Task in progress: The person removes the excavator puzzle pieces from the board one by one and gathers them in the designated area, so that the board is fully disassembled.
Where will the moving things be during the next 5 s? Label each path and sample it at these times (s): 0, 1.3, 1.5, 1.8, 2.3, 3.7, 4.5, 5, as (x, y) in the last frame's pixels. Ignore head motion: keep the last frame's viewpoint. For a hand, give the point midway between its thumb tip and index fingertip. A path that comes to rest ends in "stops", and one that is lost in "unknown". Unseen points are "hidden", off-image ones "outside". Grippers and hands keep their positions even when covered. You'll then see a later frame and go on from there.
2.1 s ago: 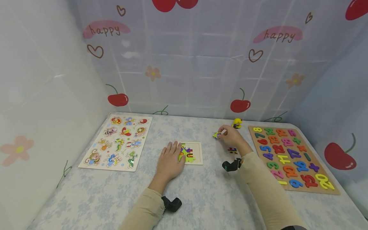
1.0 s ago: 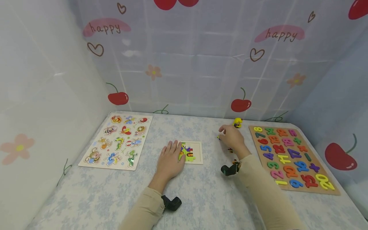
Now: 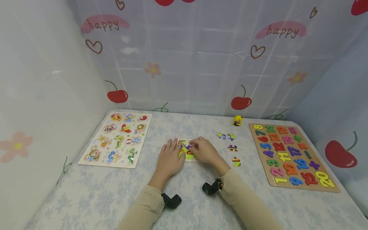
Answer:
purple and red jigsaw piece: (189, 148) (191, 143) (193, 141) (200, 140) (221, 141) hidden hidden (221, 146)
right hand: (190, 146) (191, 142) (193, 140) (200, 139) (221, 142) (216, 142) (200, 147) (194, 152)

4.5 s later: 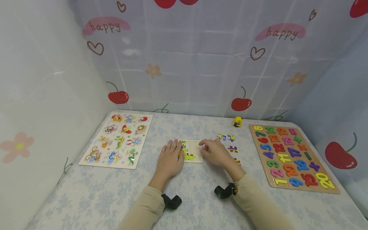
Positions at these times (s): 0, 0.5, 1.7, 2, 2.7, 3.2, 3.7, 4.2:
green jigsaw piece with red marks: (190, 157) (190, 157) (189, 155) (190, 155) (205, 157) (216, 159) (221, 160) (220, 161)
right hand: (201, 148) (194, 153) (192, 157) (192, 155) (207, 157) (220, 158) (224, 160) (224, 161)

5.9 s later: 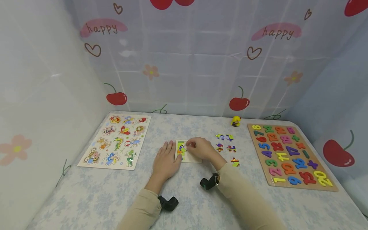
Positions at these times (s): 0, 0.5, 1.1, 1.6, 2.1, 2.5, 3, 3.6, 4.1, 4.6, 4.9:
green corner jigsaw piece (excavator arm): (181, 144) (181, 144) (181, 144) (181, 144) (181, 144) (181, 144) (181, 144) (183, 143) (182, 142) (184, 138) (196, 133)
right hand: (188, 147) (185, 147) (185, 146) (184, 143) (183, 144) (184, 144) (185, 145) (185, 143) (184, 142) (185, 138) (196, 133)

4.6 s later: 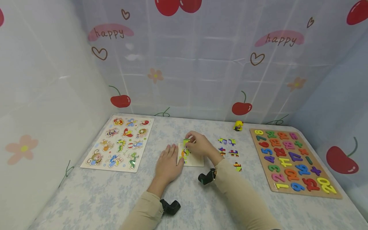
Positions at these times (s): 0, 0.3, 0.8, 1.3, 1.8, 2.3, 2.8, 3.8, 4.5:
green corner jigsaw piece (excavator arm): (186, 141) (199, 136) (208, 137) stops
green and orange jigsaw piece: (185, 153) (185, 153) (185, 153) (185, 153) (185, 153) (185, 153) (185, 153) (187, 150) (203, 148)
right hand: (187, 142) (198, 137) (209, 137) (208, 138) (210, 139) (205, 138) (190, 147) (189, 151) (206, 148)

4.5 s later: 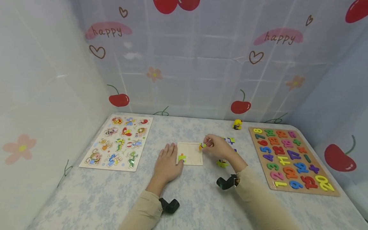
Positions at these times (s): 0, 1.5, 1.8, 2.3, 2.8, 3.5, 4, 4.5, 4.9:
green and orange jigsaw piece: (202, 146) (208, 149) stops
lime green corner jigsaw piece: (182, 158) (182, 158) (182, 158) (182, 158) (182, 158) (185, 156) (185, 156) (191, 153) (207, 158)
right hand: (205, 147) (209, 150) (201, 151) (188, 156) (185, 159) (188, 156) (187, 155) (193, 153) (208, 158)

